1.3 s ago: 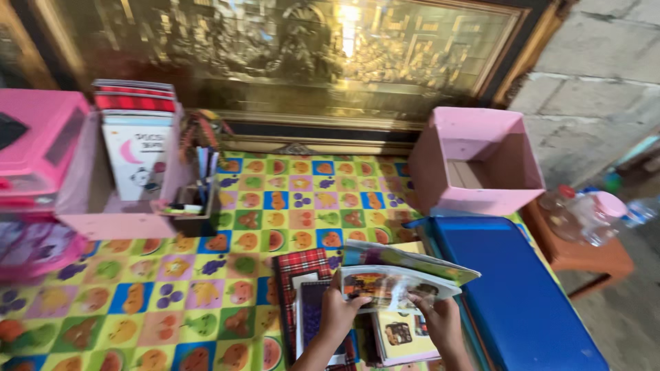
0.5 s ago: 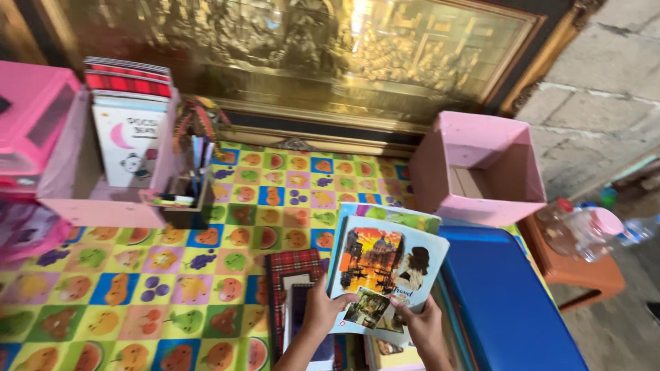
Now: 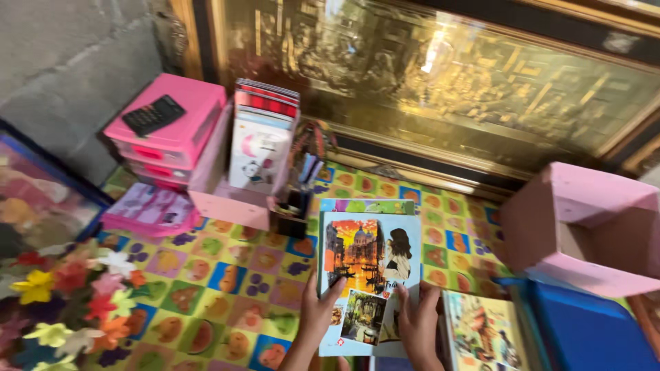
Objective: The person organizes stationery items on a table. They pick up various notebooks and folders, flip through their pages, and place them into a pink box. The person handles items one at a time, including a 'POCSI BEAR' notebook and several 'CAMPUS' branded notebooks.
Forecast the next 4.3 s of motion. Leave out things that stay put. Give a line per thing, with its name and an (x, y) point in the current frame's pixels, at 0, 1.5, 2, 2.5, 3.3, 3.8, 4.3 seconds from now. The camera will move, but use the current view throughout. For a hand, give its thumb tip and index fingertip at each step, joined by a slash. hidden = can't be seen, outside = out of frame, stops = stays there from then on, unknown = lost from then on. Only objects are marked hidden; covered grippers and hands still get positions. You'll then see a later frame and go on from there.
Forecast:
light blue travel notebooks with sunset cover: (368, 280) (256, 139) (254, 147) (263, 152) (256, 138) stops
green and blue cartoon book: (368, 208) (280, 100) (274, 124) (263, 108) (304, 3) (305, 40) (280, 83)
left hand: (342, 282)/(331, 271) (243, 139)/(228, 133) (243, 158)/(236, 152) (262, 175)/(249, 173) (277, 105)/(272, 88) (291, 112)/(280, 99) (283, 119)/(273, 111)
right hand: (401, 292)/(417, 286) (288, 168)/(299, 158) (288, 135)/(298, 132) (283, 115)/(285, 108) (356, 12)/(357, 7) (354, 39)/(354, 34) (307, 72)/(304, 67)

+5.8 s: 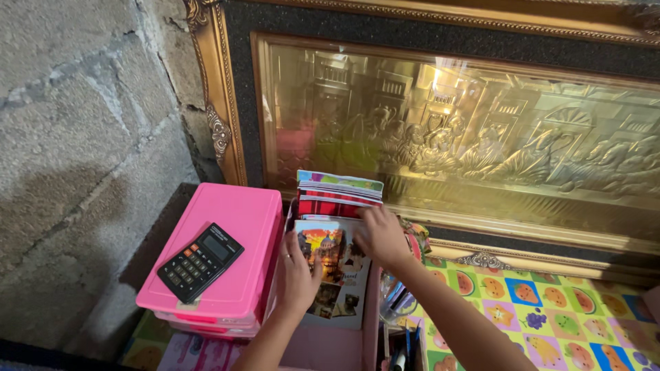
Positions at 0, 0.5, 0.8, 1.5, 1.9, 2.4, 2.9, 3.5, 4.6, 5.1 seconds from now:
light blue travel notebooks with sunset cover: (332, 272) (331, 277) (328, 287) (333, 307) (335, 307) (331, 310) (332, 295) (330, 252) (322, 250) (322, 250)
POCSI BEAR notebook stack: hidden hidden (331, 260) (331, 260) (332, 277) (329, 271) (331, 243) (433, 200) outside outside
left hand: (316, 252)/(290, 230) (316, 274)/(291, 264) (317, 286)/(301, 269) (313, 310)/(304, 301) (311, 309)/(303, 301) (310, 313)/(302, 305) (299, 294)/(288, 278) (320, 248)/(287, 238) outside outside
right hand: (355, 229)/(360, 211) (354, 252)/(359, 240) (353, 255)/(356, 253) (335, 258)/(335, 220) (342, 266)/(337, 229) (338, 262)/(340, 222) (345, 246)/(352, 207) (454, 195)/(489, 156) (450, 322)/(444, 280) outside

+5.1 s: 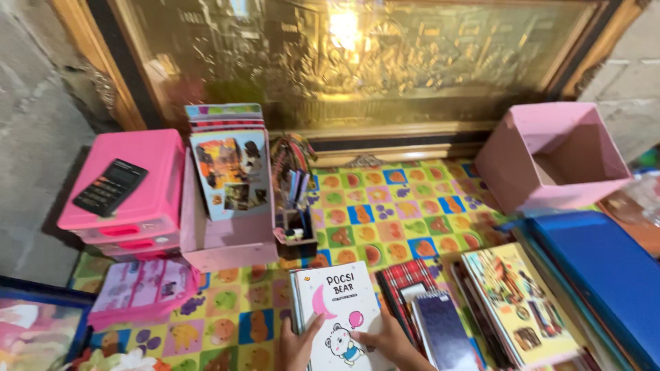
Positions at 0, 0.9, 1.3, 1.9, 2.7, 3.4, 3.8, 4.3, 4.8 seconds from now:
POCSI BEAR notebook stack: (338, 317) (353, 331) stops
travel notebook stack with yellow cover: (519, 303) (519, 303) (519, 303) (519, 303) (519, 303) (527, 288) (534, 279) (509, 304) (517, 297)
left hand: (321, 318)/(303, 316) (346, 344)/(331, 321) (358, 355)/(345, 321) (354, 353)/(338, 335) (487, 335)/(476, 316) (509, 302)/(488, 303) (537, 293)/(506, 288) (508, 318)/(486, 312) (495, 305)/(482, 303)
right hand: (352, 334)/(361, 308) (370, 344)/(385, 306) (358, 357)/(353, 326) (389, 363)/(380, 341) (509, 344)/(518, 307) (548, 324)/(541, 303) (577, 309)/(568, 301) (561, 326)/(566, 305) (558, 318)/(558, 312)

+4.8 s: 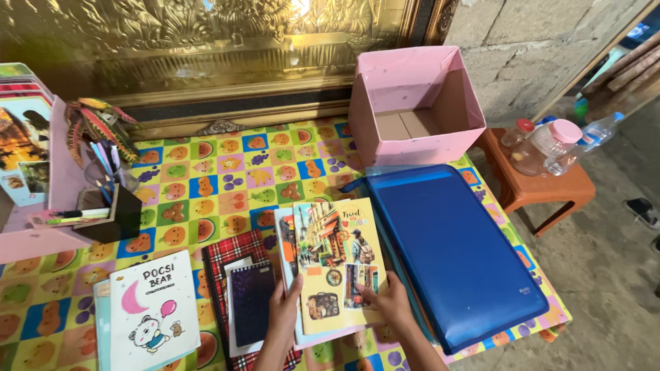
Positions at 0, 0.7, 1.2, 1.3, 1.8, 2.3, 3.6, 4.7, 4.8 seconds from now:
travel notebook stack with yellow cover: (336, 266) (342, 277) (333, 268) (340, 267) (352, 241) (321, 231) (189, 328) (116, 327) (117, 323)
left hand: (301, 277)/(301, 274) (313, 286)/(302, 278) (293, 298)/(288, 278) (291, 302)/(285, 275) (291, 281)/(292, 257) (260, 267)/(263, 249) outside/(125, 345) outside/(67, 331) (72, 363)/(78, 321)
right hand: (358, 287)/(371, 279) (364, 300)/(373, 292) (353, 301)/(359, 275) (360, 303)/(362, 275) (390, 272)/(365, 256) (363, 255)/(346, 245) (221, 340)/(236, 316) (131, 337)/(154, 299) (132, 331)/(152, 294)

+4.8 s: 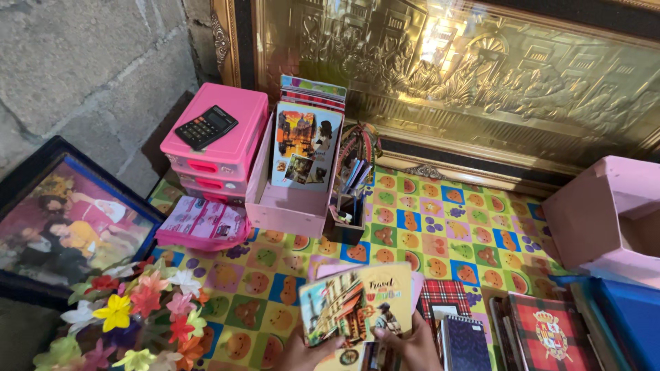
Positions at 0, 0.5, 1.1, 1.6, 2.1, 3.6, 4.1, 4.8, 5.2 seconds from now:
travel notebook stack with yellow cover: (359, 317) (386, 332) (374, 258) (361, 156) (322, 123) (308, 154) (299, 152) stops
left hand: (341, 343)/(333, 304) (355, 333)/(346, 321) (329, 250)/(325, 238) (313, 165)/(303, 152) (285, 110)/(275, 107) (295, 154)/(275, 135) (292, 158)/(278, 141) (346, 299)/(342, 281) (369, 358)/(366, 335)
right hand: (377, 331)/(386, 302) (393, 334)/(408, 316) (396, 262)/(397, 257) (395, 155)/(396, 145) (346, 123)/(348, 118) (328, 153)/(338, 129) (346, 156)/(349, 147) (369, 321)/(372, 301) (365, 347)/(368, 323)

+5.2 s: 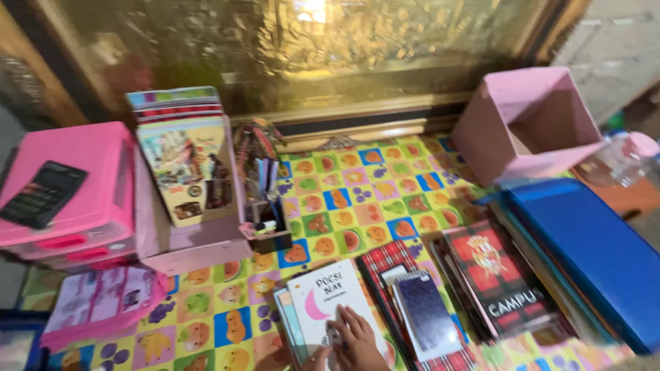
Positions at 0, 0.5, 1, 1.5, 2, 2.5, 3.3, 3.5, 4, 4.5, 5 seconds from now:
red plaid CAMPUS notebook with pink notebook: (495, 275) (495, 275) (495, 275) (494, 263) (504, 261) (488, 268) (516, 264) (523, 264) (554, 242) (568, 252) (509, 250)
left hand: (343, 354)/(333, 332) outside/(335, 341) (448, 345)/(441, 333) (468, 302)/(455, 298) (488, 277)/(473, 278) (468, 290)/(454, 281) (489, 297)/(462, 274) (494, 308)/(467, 278) (536, 295)/(497, 258) (544, 320)/(507, 266) (453, 303)/(416, 271)
right hand: (335, 346)/(330, 322) (440, 305)/(445, 287) (477, 332)/(474, 282) (489, 308)/(479, 282) (521, 302)/(502, 277) (518, 306)/(509, 291) (541, 279)/(533, 267) (555, 285)/(533, 273) (584, 264)/(565, 264) (636, 289)/(591, 260) (585, 264)/(573, 233)

